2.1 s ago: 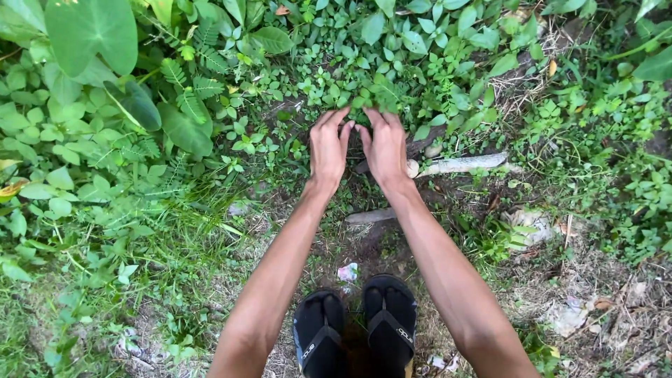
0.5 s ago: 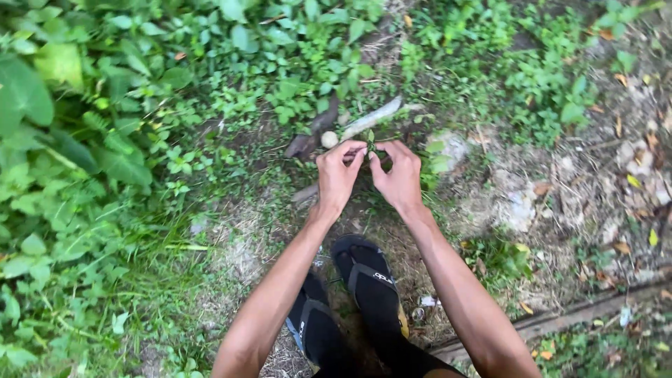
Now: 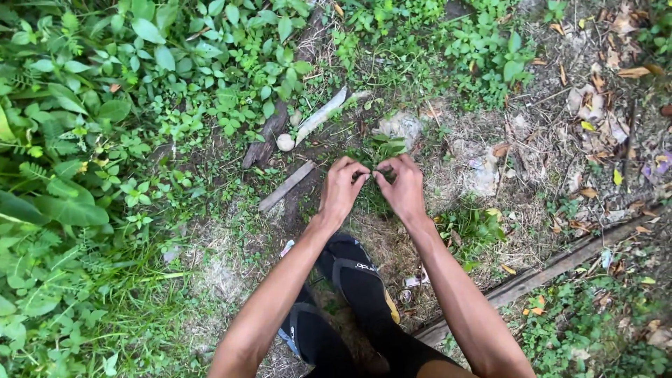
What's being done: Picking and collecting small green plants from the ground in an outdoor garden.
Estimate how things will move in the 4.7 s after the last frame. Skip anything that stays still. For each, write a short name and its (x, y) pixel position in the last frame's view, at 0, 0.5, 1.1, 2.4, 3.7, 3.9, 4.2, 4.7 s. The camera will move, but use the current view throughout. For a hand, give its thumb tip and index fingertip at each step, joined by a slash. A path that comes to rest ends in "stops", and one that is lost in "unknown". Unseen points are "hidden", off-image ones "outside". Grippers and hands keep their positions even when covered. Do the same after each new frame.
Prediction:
leafy green sprigs: (382, 153) (372, 155) (372, 155) (372, 155) (372, 155) (372, 155) (372, 155) (359, 168)
left hand: (366, 178)/(366, 171) (333, 171)/(326, 144) unknown
right hand: (376, 174)/(380, 166) (364, 161)/(366, 147) unknown

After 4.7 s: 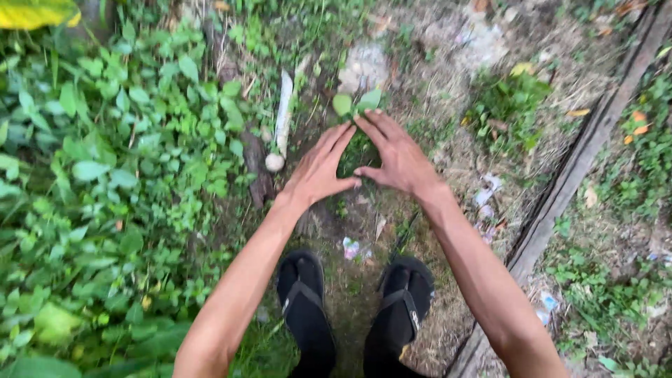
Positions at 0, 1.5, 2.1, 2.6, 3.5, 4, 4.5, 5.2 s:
leafy green sprigs: (356, 126) (559, 87) hidden hidden hidden hidden hidden hidden
left hand: (356, 181)/(350, 127) (482, 125)/(512, 98) (427, 121)/(442, 73) (367, 144)/(368, 118) (373, 143)/(377, 131) (477, 106)/(478, 100) (503, 102)/(521, 88) (400, 147)/(410, 124)
right hand: (359, 173)/(360, 116) (512, 147)/(540, 100) (486, 124)/(500, 85) (397, 150)/(399, 120) (397, 147)/(389, 137) (494, 117)/(496, 103) (549, 129)/(570, 105) (435, 146)/(426, 120)

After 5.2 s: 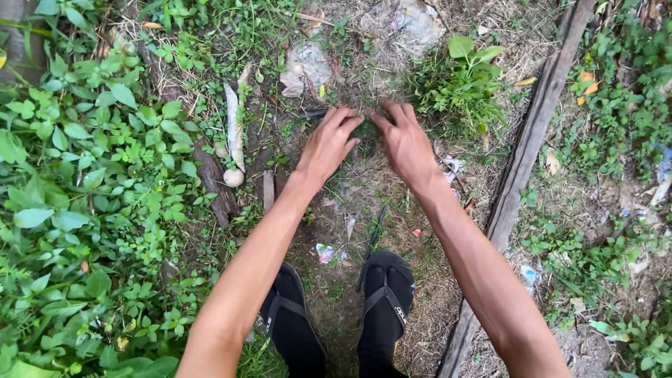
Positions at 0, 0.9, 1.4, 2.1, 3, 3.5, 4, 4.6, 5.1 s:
left hand: (355, 142)/(360, 118) (361, 128)/(363, 124) (428, 105)/(430, 95) (404, 98)/(408, 83) (310, 179)/(307, 172) (400, 120)/(405, 110) (446, 101)/(456, 75) (427, 128)/(457, 66) (428, 128)/(454, 79)
right hand: (387, 136)/(374, 112) (390, 133)/(381, 125) (442, 108)/(439, 92) (435, 103)/(432, 86) (324, 177)/(316, 169) (414, 128)/(409, 118) (474, 111)/(490, 82) (451, 130)/(477, 72) (449, 133)/(469, 87)

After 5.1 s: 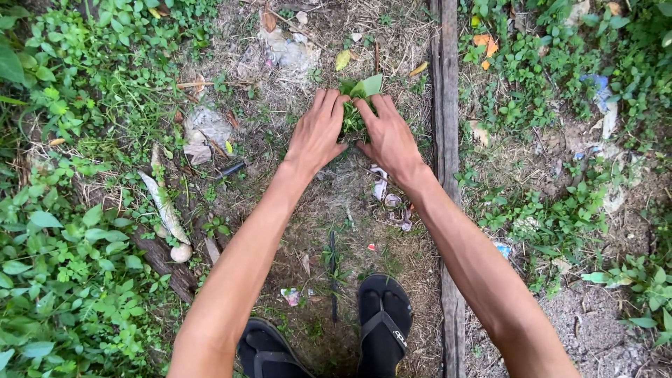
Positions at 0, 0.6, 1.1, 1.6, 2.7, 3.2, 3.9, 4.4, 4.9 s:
bunch of pulled green weeds: (356, 110) (342, 99) outside hidden hidden hidden hidden hidden hidden
left hand: (342, 147)/(342, 96) (327, 143)/(318, 86) unknown
right hand: (361, 147)/(357, 99) (342, 138)/(338, 88) unknown

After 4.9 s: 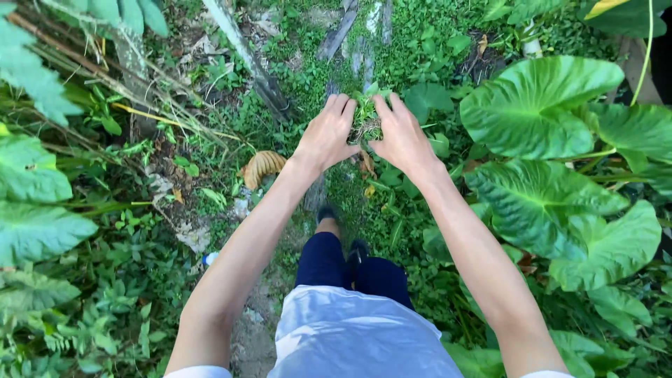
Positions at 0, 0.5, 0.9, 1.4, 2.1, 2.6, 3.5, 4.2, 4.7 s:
bunch of pulled green weeds: (365, 116) outside outside outside outside outside outside outside outside
left hand: (356, 150)/(352, 102) (346, 26)/outside outside outside outside outside outside outside outside
right hand: (373, 146)/(378, 94) (363, 17)/outside outside outside outside outside outside outside outside

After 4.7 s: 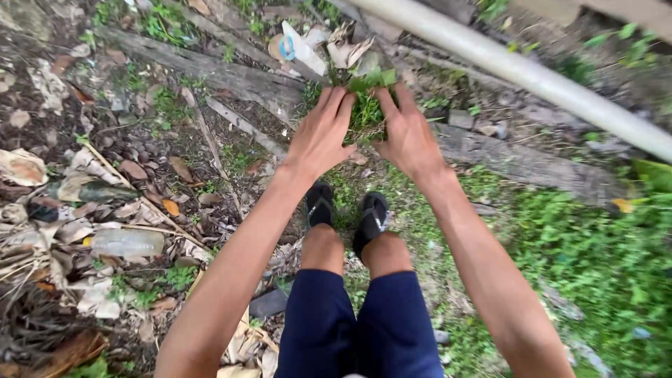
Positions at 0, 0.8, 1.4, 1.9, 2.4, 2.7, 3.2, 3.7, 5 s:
bunch of pulled green weeds: (365, 107) (342, 117) (345, 122) (345, 122) (345, 122) (345, 122) (345, 122) (345, 122) hidden
left hand: (350, 148)/(346, 96) (339, 138)/(340, 100) (339, 125)/(338, 103) (341, 127)/(339, 105) (341, 127)/(339, 106) (334, 123)/(331, 98) (330, 127)/(319, 50) unknown
right hand: (374, 145)/(374, 88) (349, 135)/(349, 104) (345, 125)/(348, 106) (346, 127)/(348, 109) (347, 129)/(347, 109) (346, 127)/(350, 102) (388, 126)/(410, 56) unknown

